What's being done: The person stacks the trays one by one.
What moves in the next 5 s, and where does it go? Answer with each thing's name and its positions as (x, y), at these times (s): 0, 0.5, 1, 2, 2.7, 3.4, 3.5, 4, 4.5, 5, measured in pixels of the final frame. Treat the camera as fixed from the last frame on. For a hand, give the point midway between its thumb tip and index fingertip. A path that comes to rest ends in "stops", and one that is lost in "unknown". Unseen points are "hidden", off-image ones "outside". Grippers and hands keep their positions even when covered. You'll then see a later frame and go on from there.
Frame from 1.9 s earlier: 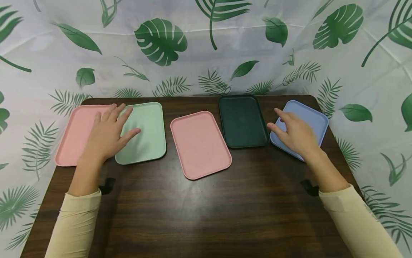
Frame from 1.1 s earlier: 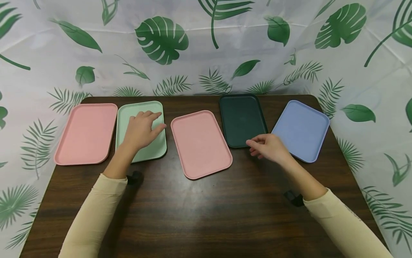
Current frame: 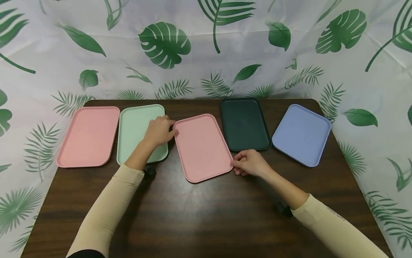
left hand: (178, 126) (178, 131) (177, 129) (181, 119) (182, 118) (182, 117) (182, 117) (182, 118) (193, 115) (231, 136)
right hand: (234, 163) (233, 166) (232, 167) (224, 169) (223, 169) (224, 169) (224, 169) (232, 166) (261, 155) (271, 144)

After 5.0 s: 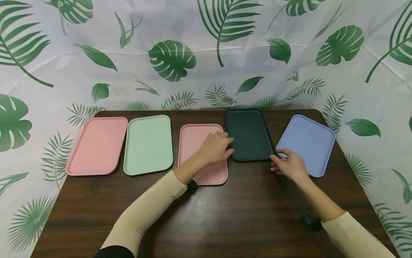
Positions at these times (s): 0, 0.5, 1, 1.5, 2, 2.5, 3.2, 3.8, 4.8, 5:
dark green plastic tray: (249, 135) (249, 135) (249, 135) (250, 134) (251, 134) (251, 134) (250, 131) (237, 130) (206, 146) (203, 149)
left hand: (234, 145) (236, 151) (236, 149) (237, 148) (234, 144) (233, 142) (229, 137) (215, 137) (183, 157) (180, 161)
right hand: (275, 152) (276, 149) (274, 147) (275, 150) (276, 151) (277, 152) (275, 149) (262, 149) (234, 165) (231, 168)

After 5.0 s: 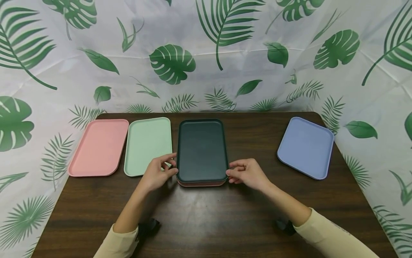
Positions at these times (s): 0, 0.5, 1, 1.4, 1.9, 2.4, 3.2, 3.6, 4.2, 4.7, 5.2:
left hand: (180, 162) (177, 166) (179, 167) (180, 167) (180, 167) (181, 166) (181, 164) (197, 155) (253, 165) (269, 161) (274, 157)
right hand: (230, 169) (227, 174) (227, 175) (227, 176) (227, 176) (227, 175) (232, 173) (254, 167) (306, 158) (328, 157) (327, 159)

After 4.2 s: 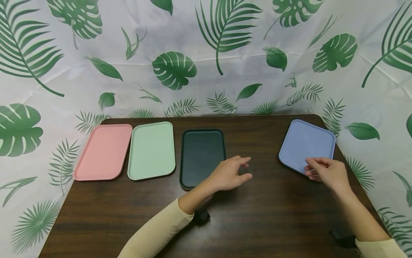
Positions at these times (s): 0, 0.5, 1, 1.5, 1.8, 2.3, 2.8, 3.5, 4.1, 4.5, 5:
blue plastic tray: (308, 150) (308, 150) (308, 150) (308, 150) (308, 150) (307, 149) (306, 149) (300, 145) (286, 139) (270, 137) (244, 138)
left hand: (254, 167) (270, 164) (276, 159) (284, 163) (284, 163) (284, 162) (282, 163) (274, 155) (261, 151) (245, 153) (221, 160)
right hand: (307, 160) (329, 159) (329, 161) (330, 167) (329, 168) (329, 168) (328, 169) (321, 163) (309, 157) (294, 154) (269, 155)

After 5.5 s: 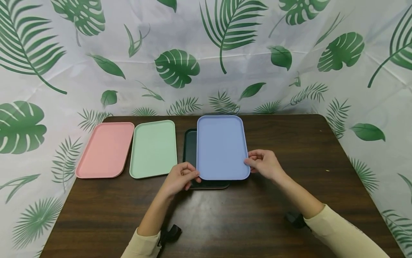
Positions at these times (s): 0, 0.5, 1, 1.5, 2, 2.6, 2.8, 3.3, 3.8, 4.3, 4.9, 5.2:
blue plastic tray: (223, 147) (210, 154) stops
left hand: (200, 174) (189, 181) (184, 182) (184, 181) (185, 182) (184, 182) (185, 182) (178, 180) (141, 175) (132, 176) (136, 175) (137, 174)
right hand: (248, 159) (235, 165) (230, 168) (230, 167) (230, 167) (230, 167) (230, 167) (232, 161) (221, 144) (190, 139) (176, 144) (176, 148)

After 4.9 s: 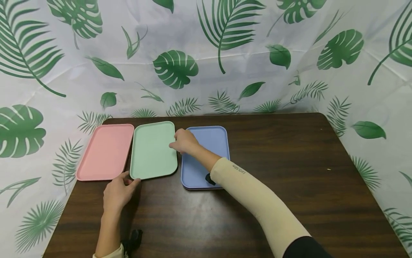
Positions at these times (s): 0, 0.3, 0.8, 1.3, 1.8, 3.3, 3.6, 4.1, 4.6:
mint green plastic tray: (154, 150) (154, 150) (154, 150) (154, 150) (153, 149) (169, 139) (177, 139) (192, 141) (204, 147)
left hand: (136, 176) (137, 175) (137, 175) (137, 175) (136, 174) (152, 166) (160, 166) (174, 170) (184, 175)
right hand: (175, 144) (175, 149) (177, 149) (179, 148) (177, 146) (194, 138) (202, 138) (217, 141) (228, 149)

